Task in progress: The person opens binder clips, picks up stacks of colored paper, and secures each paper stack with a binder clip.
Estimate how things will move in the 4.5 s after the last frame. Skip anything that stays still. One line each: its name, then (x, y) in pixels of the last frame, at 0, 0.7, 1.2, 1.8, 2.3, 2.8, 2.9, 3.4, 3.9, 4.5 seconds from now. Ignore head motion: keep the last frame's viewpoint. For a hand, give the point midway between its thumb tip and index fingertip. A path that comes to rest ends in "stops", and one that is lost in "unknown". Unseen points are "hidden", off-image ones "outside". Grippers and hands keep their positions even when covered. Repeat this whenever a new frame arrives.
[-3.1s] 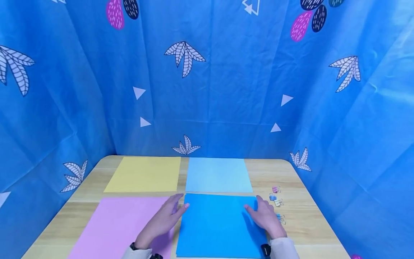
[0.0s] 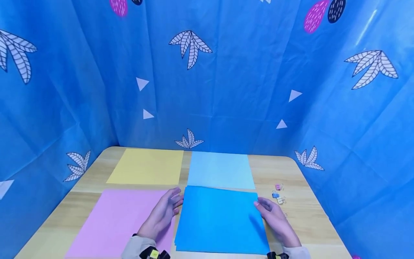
bright blue paper stack: (222, 219) (220, 220) (221, 220) (221, 221) (222, 220) (223, 220) (223, 220) (225, 215) (223, 205) (221, 206)
right hand: (254, 202) (255, 200) (249, 197) (248, 201) (248, 200) (249, 198) (250, 195) (254, 191) (257, 188) (258, 192)

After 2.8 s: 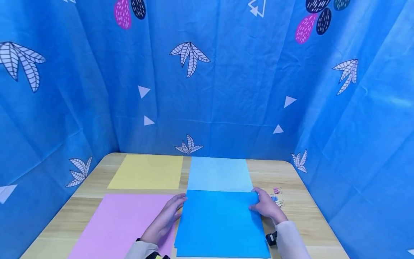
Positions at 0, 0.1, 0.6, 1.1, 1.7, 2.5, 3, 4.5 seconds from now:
bright blue paper stack: (223, 222) (223, 222) (224, 217) (222, 207) (221, 208) (221, 197) (222, 193) (217, 201)
right hand: (247, 200) (248, 198) (253, 193) (255, 190) (256, 193) (257, 189) (256, 199) (251, 201)

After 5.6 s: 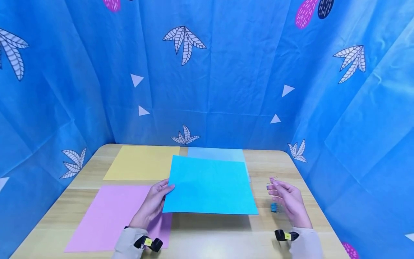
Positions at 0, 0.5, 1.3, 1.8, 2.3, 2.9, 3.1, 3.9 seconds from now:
small blue binder clip: (269, 187) (269, 187) (269, 187) (269, 187) (268, 184) (262, 180) (259, 184) (259, 185)
right hand: (270, 183) (282, 186) (268, 184) (266, 187) (267, 182) (260, 176) (258, 180) (260, 185)

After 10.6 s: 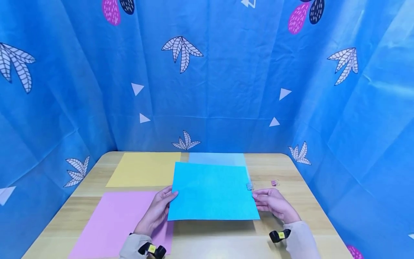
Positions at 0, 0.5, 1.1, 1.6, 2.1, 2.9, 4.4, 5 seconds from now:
bright blue paper stack: (212, 191) (216, 197) (216, 210) (219, 214) (218, 215) stops
small blue binder clip: (250, 186) (253, 191) (253, 197) (255, 203) (255, 204) (255, 206) (255, 209) (255, 209)
left hand: (174, 190) (179, 192) (177, 205) (178, 211) (175, 212) (174, 212) (171, 203) (175, 180)
right hand: (249, 197) (253, 201) (252, 208) (256, 214) (254, 216) (255, 217) (260, 200) (254, 177)

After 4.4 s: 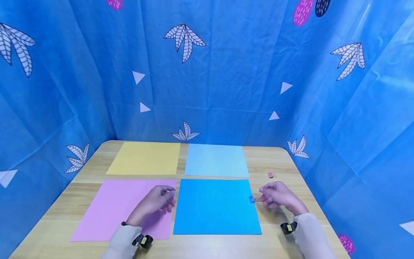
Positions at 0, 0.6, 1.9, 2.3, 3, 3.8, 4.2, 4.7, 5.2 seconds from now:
pale blue paper stack: (216, 160) (216, 160) (216, 160) (217, 162) (217, 160) (216, 164) (215, 165) (216, 156) (219, 146)
left hand: (171, 193) (175, 170) (187, 157) (187, 157) (191, 154) (189, 155) (188, 156) (183, 158) (183, 148)
right hand: (257, 192) (252, 169) (235, 167) (235, 168) (236, 169) (236, 168) (240, 163) (241, 155) (243, 152)

